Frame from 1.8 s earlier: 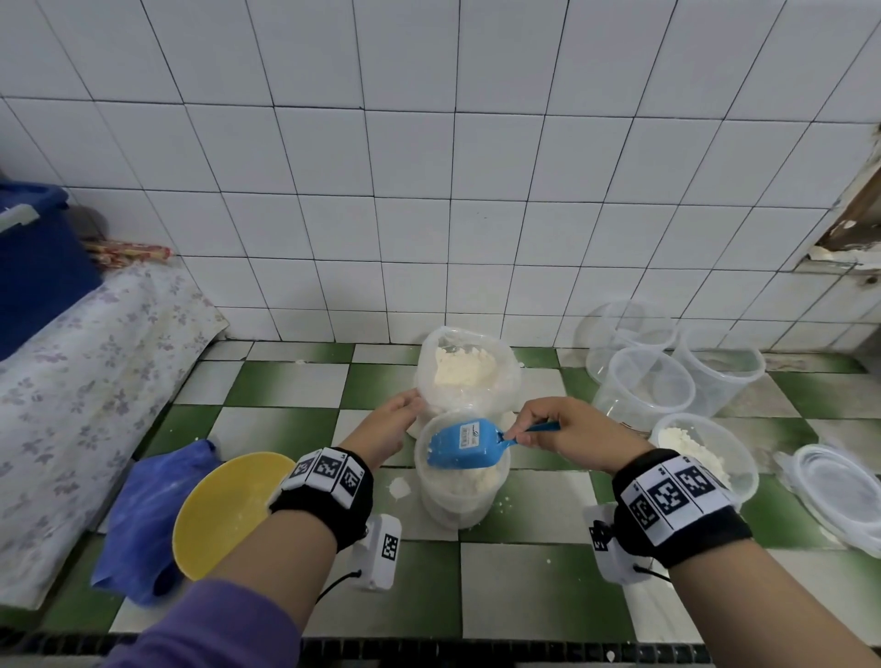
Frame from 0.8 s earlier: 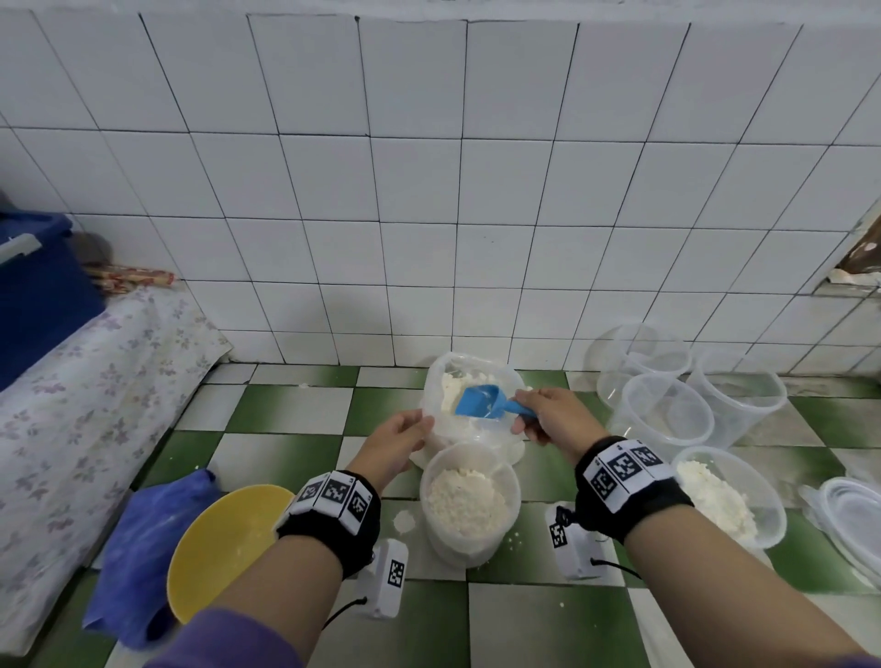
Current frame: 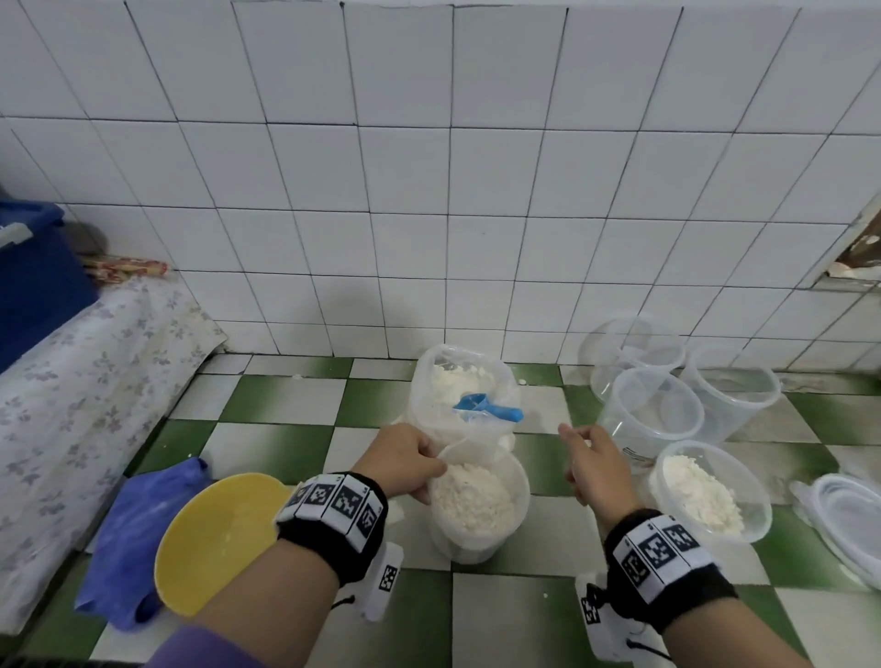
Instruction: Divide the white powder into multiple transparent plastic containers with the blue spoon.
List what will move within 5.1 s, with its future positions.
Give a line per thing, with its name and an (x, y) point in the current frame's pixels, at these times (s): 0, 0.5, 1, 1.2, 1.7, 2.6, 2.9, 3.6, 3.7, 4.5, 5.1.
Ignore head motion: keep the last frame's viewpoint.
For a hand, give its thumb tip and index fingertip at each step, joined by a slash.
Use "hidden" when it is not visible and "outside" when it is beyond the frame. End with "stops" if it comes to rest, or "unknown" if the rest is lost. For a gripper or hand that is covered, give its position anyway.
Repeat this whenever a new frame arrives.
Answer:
clear plastic container: (478, 501) (594, 486) (633, 484) (650, 488) (657, 490) (654, 471) stops
clear plastic container: (650, 413) (650, 413) (650, 413) (650, 413) (672, 408) (584, 365) (477, 472) (458, 514) stops
clear plastic container: (709, 494) (709, 494) (733, 520) (739, 521) (755, 508) stops
left hand: (445, 472)/(441, 476) (553, 460)/(550, 475) (600, 457)/(594, 469) (620, 459)/(608, 471) (620, 455)/(612, 459) (536, 331)/(527, 340) (434, 407)/(414, 412) (423, 485)/(405, 501) (420, 448)/(403, 476) (414, 420)/(410, 426) (411, 424)/(408, 432)
right hand: (569, 427)/(570, 444) (691, 444)/(689, 447) (704, 441)/(709, 443) (712, 432)/(719, 435) (717, 436)/(705, 457) (647, 347)/(662, 370) (526, 406)/(543, 425) (494, 458)/(509, 478) (519, 419)/(525, 455) (506, 438)/(497, 441) (514, 440)/(506, 444)

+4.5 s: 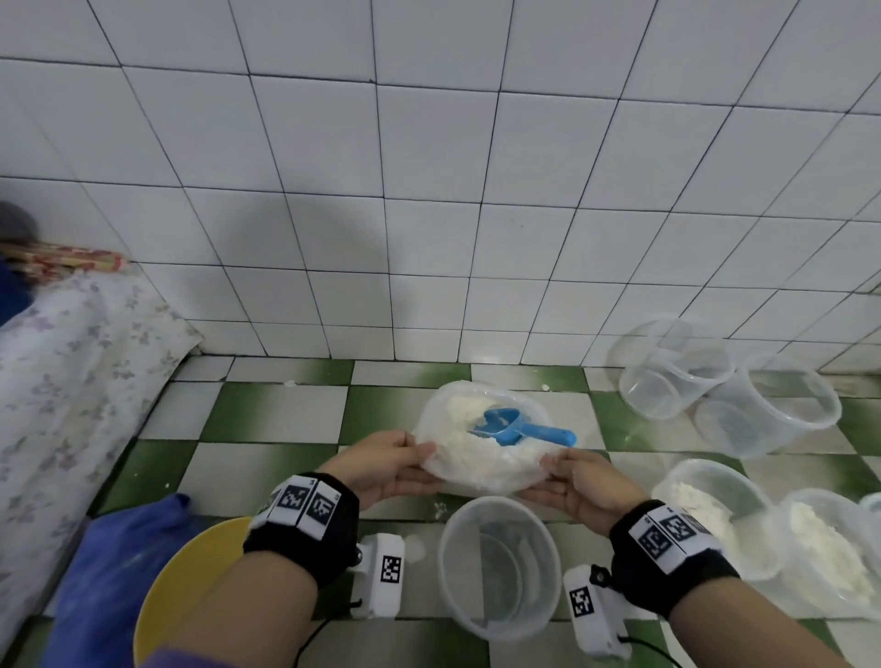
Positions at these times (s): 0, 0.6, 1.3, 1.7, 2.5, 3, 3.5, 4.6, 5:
blue plastic scoop: (515, 427) (515, 427) (515, 427) (508, 414) (506, 434) (503, 435) (512, 436) (541, 457) (550, 535)
left hand: (437, 451)/(431, 455) (433, 454)/(427, 461) (439, 405)/(428, 418) (440, 410)/(441, 420) (436, 405)/(448, 409) (436, 408)/(443, 415) (437, 424)/(439, 421) (462, 508)/(459, 506) (458, 505)/(459, 511)
right hand: (539, 466)/(527, 466) (546, 466)/(537, 469) (576, 430)/(568, 421) (531, 407)/(532, 419) (520, 438)/(526, 444) (520, 430)/(529, 449) (528, 430)/(532, 454) (592, 461)/(591, 484) (609, 535)/(628, 562)

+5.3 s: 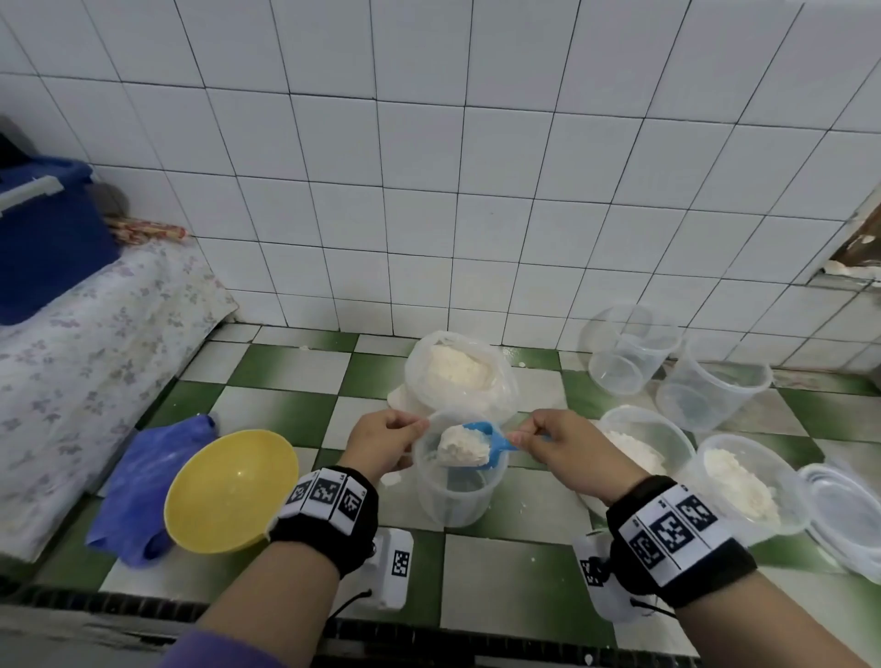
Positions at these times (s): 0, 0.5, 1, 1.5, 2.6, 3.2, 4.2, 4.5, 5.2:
blue plastic scoop: (482, 443) (466, 455) (491, 393) (479, 367) (475, 378) (480, 375) (441, 424) (435, 439) (480, 357)
clear plastic container: (458, 471) (458, 473) (451, 466) (447, 463) (423, 454) (421, 451) (420, 460) (422, 462) (422, 455)
left hand: (426, 425)/(424, 430) (426, 424)/(424, 428) (419, 420)/(417, 427) (416, 414)/(417, 421) (387, 409)/(393, 416) (382, 410)/(385, 415) (386, 417)/(388, 422) stops
right hand: (507, 438)/(520, 453) (509, 465)/(497, 457) (539, 398)/(530, 398) (501, 378)/(500, 368) (487, 375)/(490, 390) (507, 374)/(495, 382) (473, 424)/(465, 424) (476, 436)/(460, 431) (525, 357)/(517, 368)

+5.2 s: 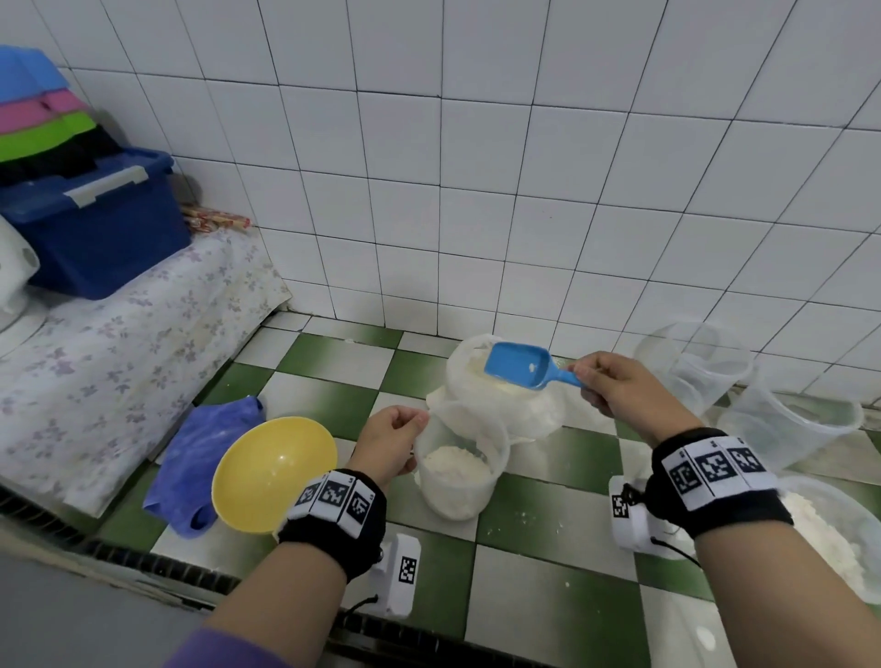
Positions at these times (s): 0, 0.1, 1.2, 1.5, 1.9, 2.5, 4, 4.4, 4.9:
blue plastic scoop: (527, 366) (532, 371) (502, 382) (503, 380) (518, 377) (499, 423) (528, 361) (519, 393) (516, 394)
right hand: (576, 371)/(566, 381) (569, 371)/(565, 381) (515, 377)/(515, 397) (528, 378)/(516, 388) (562, 376)/(547, 387) (551, 413)/(535, 428) (567, 354)/(561, 366) (533, 387)/(538, 392) (528, 391)/(537, 415)

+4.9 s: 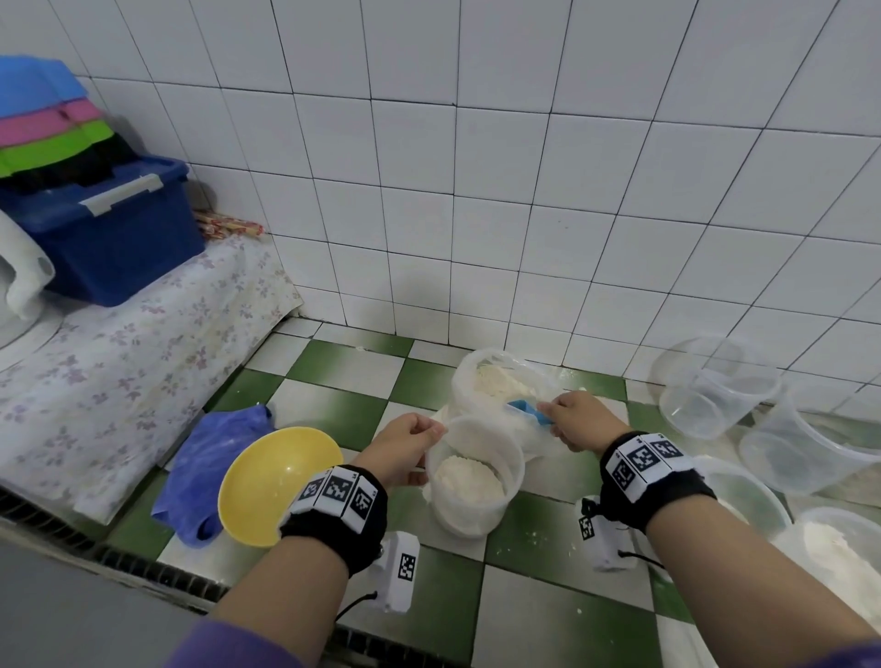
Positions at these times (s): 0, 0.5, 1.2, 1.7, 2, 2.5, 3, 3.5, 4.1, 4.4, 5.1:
blue plastic scoop: (529, 409) (528, 411) (534, 391) (516, 438) (500, 454) (489, 462) (513, 424) (546, 398) (515, 390) stops
right hand: (541, 407)/(550, 432) (540, 408)/(531, 421) (574, 390)/(563, 400) (565, 427)/(552, 444) (536, 444)/(536, 463) (538, 464)/(521, 465) (574, 426)/(555, 430) (571, 403)/(568, 408) (529, 399)/(533, 403) (524, 400)/(527, 412) (532, 393)/(530, 411)

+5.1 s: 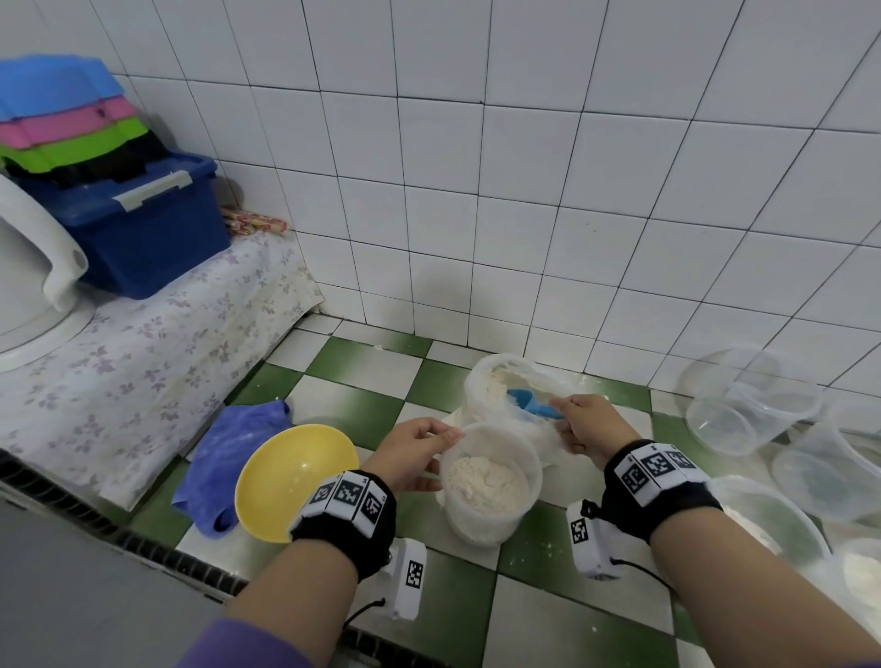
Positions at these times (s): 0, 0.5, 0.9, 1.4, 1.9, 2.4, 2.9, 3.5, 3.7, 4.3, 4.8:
blue plastic scoop: (530, 402) (547, 396) (538, 430) (517, 457) (513, 462) (572, 401) (548, 425) (545, 420) (542, 411) (560, 398) (547, 432)
right hand: (552, 401)/(549, 419) (592, 392)/(580, 408) (602, 424)/(580, 439) (564, 465)/(551, 469) (571, 469)/(558, 474) (609, 402)/(603, 414) (557, 416)/(571, 431) (560, 416)/(551, 433) (565, 410)/(558, 428) (606, 397)/(597, 411) (606, 430)/(590, 447)

